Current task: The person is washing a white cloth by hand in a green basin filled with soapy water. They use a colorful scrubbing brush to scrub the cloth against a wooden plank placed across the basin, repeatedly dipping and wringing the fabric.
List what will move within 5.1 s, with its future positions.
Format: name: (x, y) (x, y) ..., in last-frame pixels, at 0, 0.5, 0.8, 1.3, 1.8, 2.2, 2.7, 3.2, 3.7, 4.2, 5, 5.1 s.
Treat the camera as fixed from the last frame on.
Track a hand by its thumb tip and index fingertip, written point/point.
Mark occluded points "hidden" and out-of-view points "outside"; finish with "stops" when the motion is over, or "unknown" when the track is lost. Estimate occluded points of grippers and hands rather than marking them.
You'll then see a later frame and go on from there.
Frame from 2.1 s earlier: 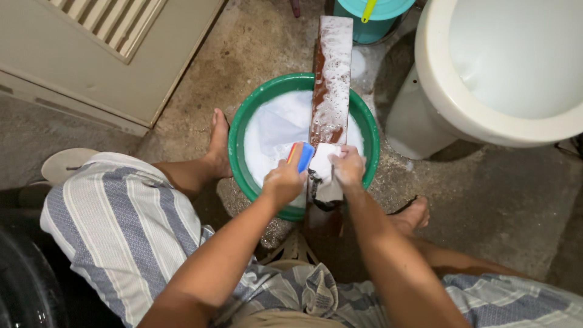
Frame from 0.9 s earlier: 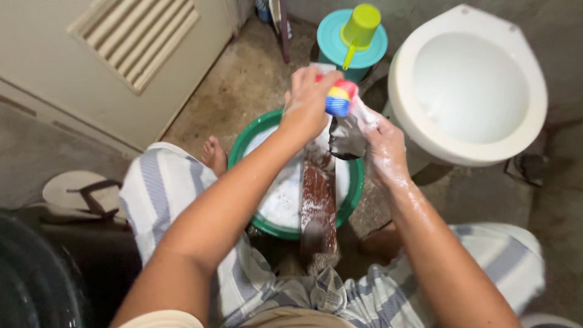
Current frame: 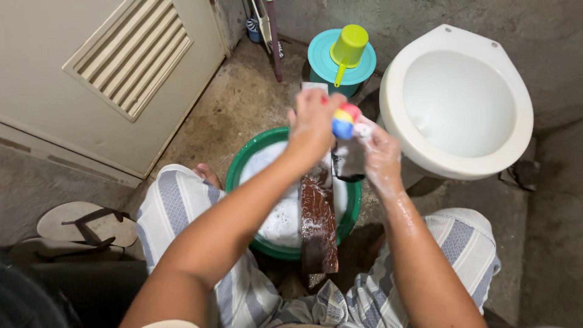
multicolored scrubbing brush: (343, 118) (352, 119) (338, 108) (336, 107) (369, 123) (378, 127) (368, 125) (343, 111) (337, 112) (339, 105) (336, 110) (333, 111)
white and dark gray sock: (353, 150) (348, 156) (354, 138) (353, 139) (357, 159) (358, 159) (359, 160) (363, 137) (350, 128) (348, 130) (346, 137) (345, 137)
left hand: (332, 132)/(344, 103) (335, 134)/(352, 103) (333, 120)/(342, 92) (331, 119)/(339, 94) (352, 131)/(365, 100) (353, 135)/(371, 104) (349, 136)/(362, 106) (339, 126)/(345, 100) (340, 131)/(342, 103) (330, 122)/(338, 92) (325, 117)/(337, 93) (322, 117)/(334, 94)
right hand: (358, 128)/(353, 117) (353, 130)/(354, 117) (358, 124)/(358, 112) (358, 125)/(361, 106) (355, 130)/(362, 115) (355, 137)/(375, 112) (361, 131)/(361, 123) (378, 114)/(386, 108) (344, 132)/(348, 102) (351, 124)/(349, 111) stops

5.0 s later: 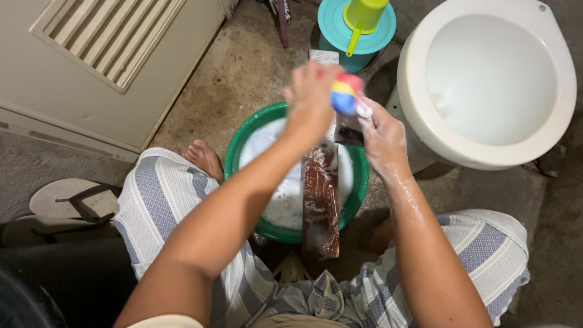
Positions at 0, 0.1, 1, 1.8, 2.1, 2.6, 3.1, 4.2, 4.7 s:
multicolored scrubbing brush: (344, 93) (341, 94) (343, 97) (382, 125) (342, 96) (320, 96) (331, 130) (303, 156) (325, 183)
white and dark gray sock: (354, 125) (353, 125) (360, 128) (395, 143) (357, 125) (351, 128) (361, 125) (331, 172) (331, 165)
left hand: (331, 101)/(345, 73) (327, 101)/(342, 74) (330, 109)/(345, 81) (353, 128)/(376, 99) (337, 109)/(347, 81) (314, 110)/(317, 83) (338, 139)/(346, 114) (312, 164)/(292, 145) (332, 196)/(323, 171)
right hand: (361, 111)/(361, 97) (361, 113)/(359, 98) (362, 114)/(361, 99) (362, 126)/(364, 112) (363, 118)/(361, 99) (363, 117)/(362, 100) (367, 110)/(381, 104) (334, 197)/(335, 192) (327, 204)/(328, 192)

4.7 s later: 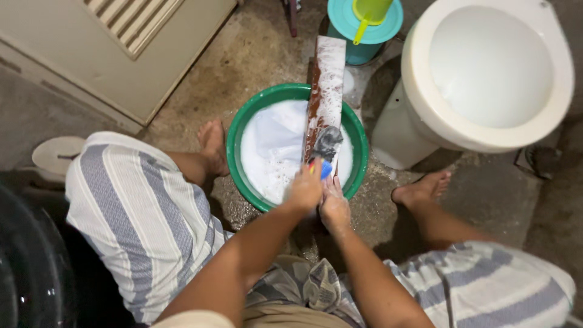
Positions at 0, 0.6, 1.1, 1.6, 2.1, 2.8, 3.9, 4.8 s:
multicolored scrubbing brush: (320, 169) (312, 185) (312, 184) (319, 156) (334, 150) (344, 150) (285, 162) (316, 133)
white and dark gray sock: (327, 152) (327, 161) (323, 157) (324, 152) (320, 143) (316, 145) (311, 156) (306, 174)
left hand: (326, 182)/(319, 157) (313, 198)/(308, 173) (314, 195)/(311, 172) (313, 170)/(317, 147) (329, 161)/(334, 141) (336, 170)/(345, 148) (291, 173)/(274, 149) (311, 150)/(311, 121)
right hand: (322, 191)/(323, 179) (321, 192)/(330, 170) (325, 187)/(324, 167) (320, 185)/(330, 164) (325, 186)/(329, 184) (323, 183)/(330, 179) (310, 174)/(308, 162) (313, 185)/(314, 187)

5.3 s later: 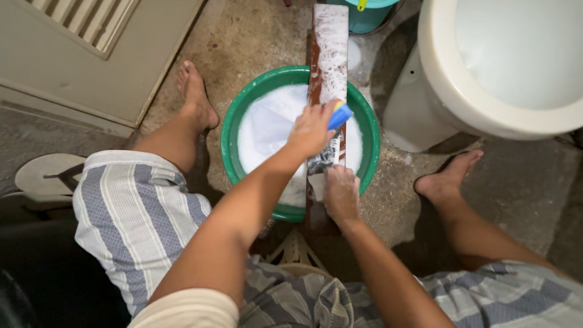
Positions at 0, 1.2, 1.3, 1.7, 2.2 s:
multicolored scrubbing brush: (337, 116) (325, 124) (328, 109) (314, 147) (309, 166)
white and dark gray sock: (322, 164) (323, 176) (322, 173) (322, 164) (324, 165)
left hand: (332, 136)/(334, 102) (322, 137)/(326, 114) (325, 123)/(327, 101) (309, 157)/(314, 136) (303, 182)/(308, 158)
right hand: (326, 179)/(326, 174) (320, 173)/(330, 138) stops

